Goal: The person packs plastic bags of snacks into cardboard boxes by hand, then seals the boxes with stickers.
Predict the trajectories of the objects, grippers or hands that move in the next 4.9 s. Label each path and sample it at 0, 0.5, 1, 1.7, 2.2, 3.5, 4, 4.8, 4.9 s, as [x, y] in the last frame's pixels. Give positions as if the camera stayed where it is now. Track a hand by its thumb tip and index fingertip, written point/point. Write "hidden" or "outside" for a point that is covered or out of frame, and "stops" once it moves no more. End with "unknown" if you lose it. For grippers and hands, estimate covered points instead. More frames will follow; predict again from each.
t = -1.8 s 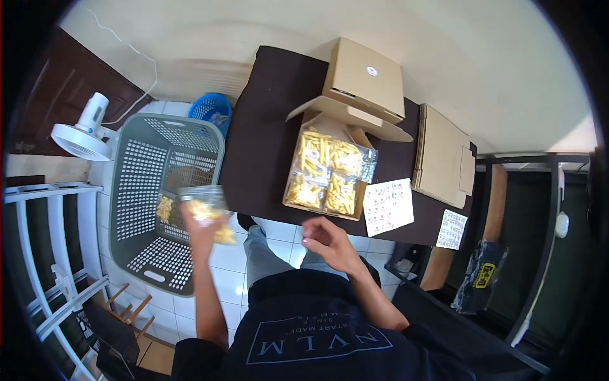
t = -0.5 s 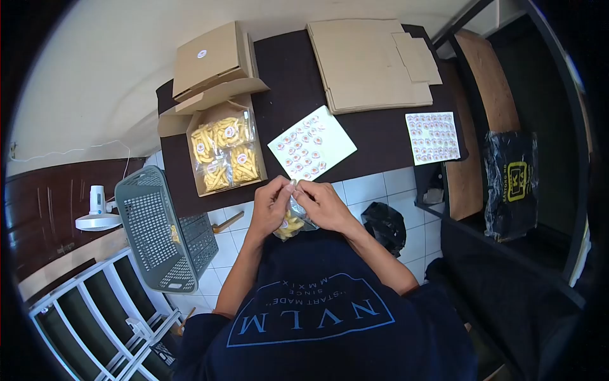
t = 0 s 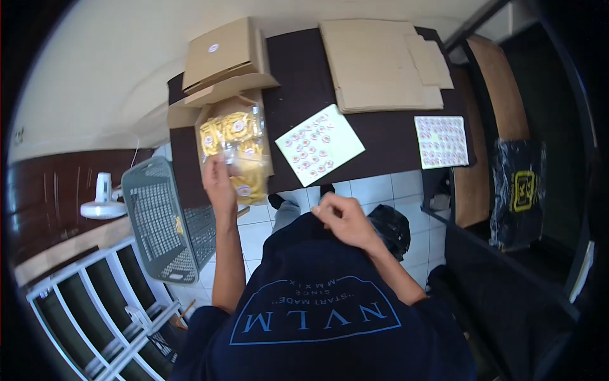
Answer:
clear bag of yellow snacks: [245, 178] [280, 189] [228, 176] [195, 179] [207, 178] [206, 168] stops
clear bag of yellow snacks: [179, 225] [179, 225] [179, 225] [179, 225] [179, 225] [175, 201] [244, 191] [247, 186] [254, 178]
left hand: [222, 156]/[229, 159] [278, 197]/[271, 183] [212, 174]/[198, 169] [161, 216]/[158, 215] [184, 237]/[184, 237] [141, 216]/[140, 212] [197, 173]/[199, 171] [198, 183]/[205, 183] [205, 175]/[211, 172]
right hand: [316, 211]/[325, 217] [293, 184]/[291, 181] [243, 182]/[249, 188] [198, 182]/[196, 177] [207, 181]/[212, 183] [135, 200]/[137, 193] [198, 176]/[204, 178] [242, 170]/[249, 163] [244, 177]/[249, 170]

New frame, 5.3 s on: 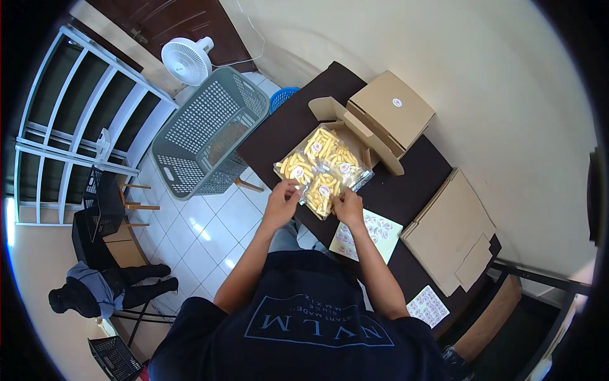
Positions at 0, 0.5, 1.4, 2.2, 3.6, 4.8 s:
left hand: [299, 191]/[297, 183] [316, 204]/[315, 194] [305, 117]/[299, 109] [329, 118]/[326, 119] [308, 132]/[309, 126] [287, 164]/[304, 127]
right hand: [332, 197]/[341, 198] [328, 205]/[330, 195] [392, 172]/[406, 174] [371, 167]/[380, 162] [355, 173]/[359, 172] [330, 190]/[352, 180]

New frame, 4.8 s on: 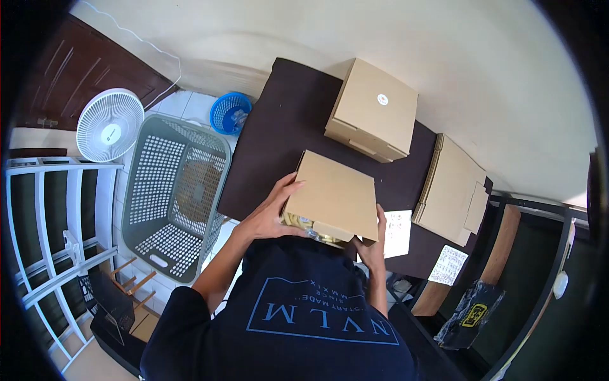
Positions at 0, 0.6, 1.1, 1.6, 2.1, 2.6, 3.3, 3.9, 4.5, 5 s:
left hand: [302, 230]/[301, 180] [284, 220]/[292, 191] [285, 231]/[294, 206] [295, 227]/[306, 212] [311, 198]/[303, 192] [312, 198]/[304, 193] [310, 236]/[307, 241] [308, 235]/[306, 231] [301, 233]/[304, 233] [301, 232]/[303, 234]
right hand: [352, 230]/[368, 209] [319, 245]/[324, 215] [320, 245]/[319, 221] [316, 231]/[323, 220] [314, 211]/[319, 193] [329, 173]/[338, 160] [357, 225]/[377, 205] [328, 246]/[329, 227] unknown

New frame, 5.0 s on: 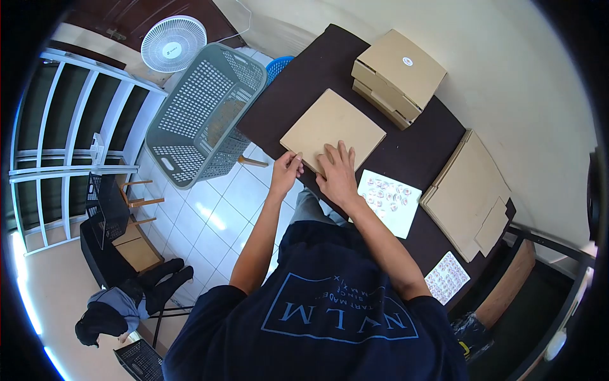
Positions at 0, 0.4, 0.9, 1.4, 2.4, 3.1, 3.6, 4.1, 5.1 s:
left hand: [300, 156]/[302, 160] [310, 161]/[302, 161] [329, 176]/[327, 163] [378, 209]/[380, 203] [363, 231]/[375, 218] [383, 228]/[388, 217] [381, 226]/[385, 219] [381, 223]/[379, 218] [376, 220]/[380, 217]
right hand: [322, 176]/[320, 159] [322, 175]/[322, 166] [399, 204]/[399, 207] [389, 223]/[391, 221] [383, 228]/[384, 231] [442, 180]/[454, 183] [438, 179]/[452, 172] [440, 191]/[446, 186] [439, 181]/[449, 183]

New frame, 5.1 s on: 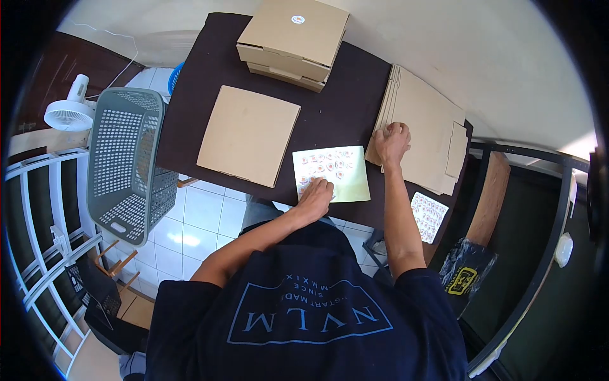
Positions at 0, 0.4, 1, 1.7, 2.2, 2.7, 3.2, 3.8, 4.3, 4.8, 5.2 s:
round white sticker: hidden hidden hidden hidden hidden hidden [314, 179] [298, 165] [259, 150] [237, 137] [235, 136]
left hand: [325, 197]/[328, 192] [323, 200]/[329, 194] [326, 201]/[331, 197] [332, 202]/[336, 200] [328, 194]/[328, 192] [328, 194]/[326, 193] [319, 180]/[317, 179] [296, 164]/[297, 164] [252, 162]/[253, 162] [222, 146]/[221, 138] [226, 152]/[230, 137]
right hand: [378, 130]/[390, 128] [375, 132]/[387, 125] [374, 133]/[386, 124] [374, 135]/[389, 124] [379, 142]/[391, 131] [375, 136]/[387, 121] [382, 177]/[377, 149] [345, 146]/[345, 145] [264, 148]/[268, 148] [239, 135]/[242, 128] [241, 130]/[253, 123]

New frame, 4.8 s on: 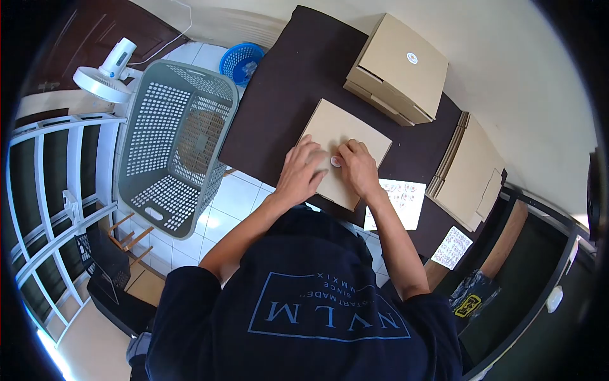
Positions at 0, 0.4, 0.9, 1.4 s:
left hand: [323, 169]/[324, 161] [324, 174]/[331, 161] [324, 175]/[337, 160] [301, 163]/[290, 151]
right hand: [338, 160]/[343, 154] [341, 155]/[354, 152] [343, 171]/[364, 161] [362, 183]/[369, 178]

